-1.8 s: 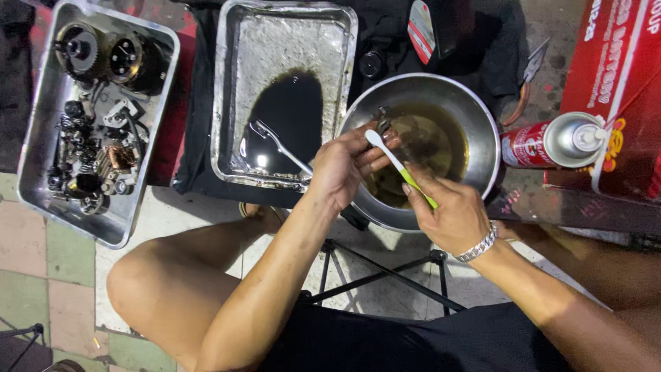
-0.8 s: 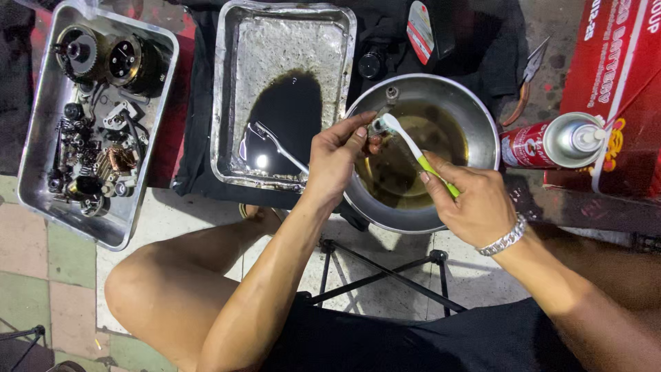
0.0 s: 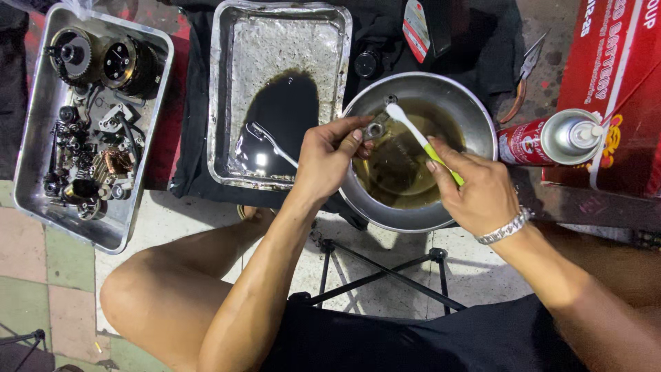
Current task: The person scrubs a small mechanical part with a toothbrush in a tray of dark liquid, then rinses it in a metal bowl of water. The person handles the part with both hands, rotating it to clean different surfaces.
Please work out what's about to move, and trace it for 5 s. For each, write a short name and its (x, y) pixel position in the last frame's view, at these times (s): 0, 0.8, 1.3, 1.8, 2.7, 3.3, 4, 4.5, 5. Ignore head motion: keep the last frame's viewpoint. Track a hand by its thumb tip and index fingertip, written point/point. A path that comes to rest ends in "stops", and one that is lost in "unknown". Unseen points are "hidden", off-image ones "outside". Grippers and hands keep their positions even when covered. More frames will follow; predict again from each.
white and green toothbrush: (426, 145) (417, 142) (414, 152) (417, 146) (407, 151) (394, 172) (397, 155) (393, 154) (404, 152)
small metal lever part: (380, 121) (392, 131) (388, 133) (392, 128) (381, 125) (373, 120) (384, 124) stops
left hand: (361, 131)/(373, 118) (376, 149)/(381, 131) (376, 151)/(381, 135) (381, 146)/(385, 125) (361, 142)/(373, 141) (355, 137)/(368, 136) (362, 139)/(374, 133) (362, 142)/(375, 133) (352, 131)/(365, 121)
right hand: (434, 164)/(434, 136) (414, 167)/(420, 151) (415, 172)/(421, 155) (415, 168)/(421, 150) (410, 182)/(412, 160) (398, 192)/(401, 168) (403, 180)/(405, 152) (403, 181)/(402, 151) (409, 173)/(412, 145)

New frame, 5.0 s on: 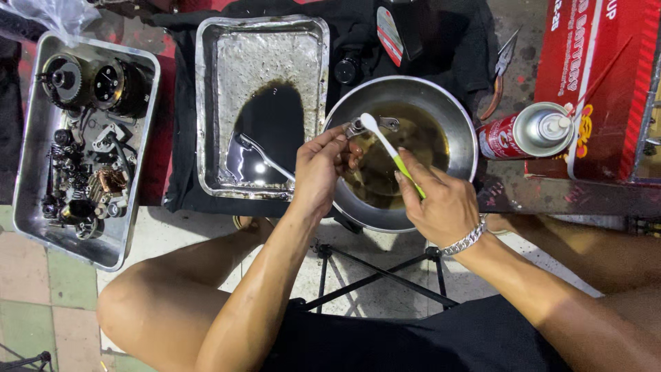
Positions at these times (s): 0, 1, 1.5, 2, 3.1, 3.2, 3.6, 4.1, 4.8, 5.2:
white and green toothbrush: (393, 155) (402, 146) (403, 143) (411, 137) (426, 133) (429, 131) (436, 131) (431, 156) (424, 169) (419, 174)
small metal lever part: (372, 125) (361, 121) (362, 120) (368, 121) (373, 111) (365, 109) (381, 114) (373, 127) (365, 133) (367, 140)
left hand: (342, 137)/(354, 126) (344, 140)/(351, 125) (345, 142)/(352, 126) (348, 145)/(355, 131) (345, 137)/(355, 119) (337, 125)/(347, 116) (359, 131)/(363, 121) (356, 134)/(358, 129) (348, 151)/(350, 148) (350, 157)/(352, 154)
right hand: (399, 176)/(400, 148) (405, 169)/(409, 145) (404, 165)/(409, 141) (409, 159)/(416, 138) (422, 151)/(428, 135) (425, 150)/(431, 135) (429, 148)/(434, 135) (428, 167)/(433, 152) (423, 180)/(429, 169) (418, 186)/(431, 173)

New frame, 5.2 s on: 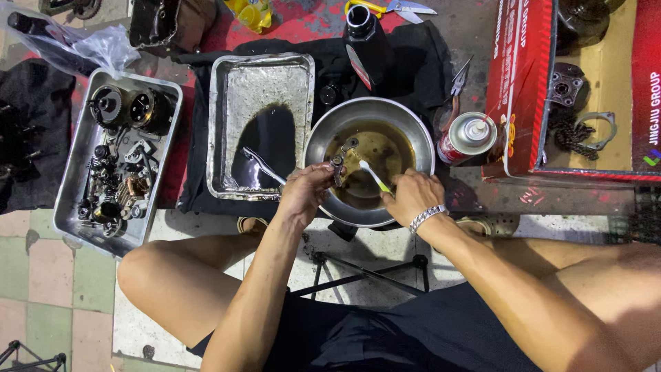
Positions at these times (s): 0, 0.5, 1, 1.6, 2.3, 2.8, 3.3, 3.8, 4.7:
white and green toothbrush: (379, 182) (365, 160) (377, 168) (393, 176) (377, 166) (356, 163) (310, 149) (319, 122) hidden
small metal lever part: (342, 157) (339, 164) (415, 103) hidden hidden hidden hidden hidden hidden
left hand: (328, 170)/(330, 168) (330, 175)/(332, 166) (394, 119)/(391, 113) (481, 99)/(480, 101) (361, 171)/(355, 152) (321, 146)/(340, 141) (306, 154)/(316, 151) (272, 143)/(279, 136) (249, 155)/(246, 156)
right hand: (385, 196)/(396, 186) (385, 192)/(391, 184) (378, 207)/(389, 206) (381, 205)/(389, 202) (382, 208)/(390, 193) (377, 201)/(384, 188) (342, 189)/(349, 173) (323, 184)/(329, 169) (278, 197)/(285, 192)

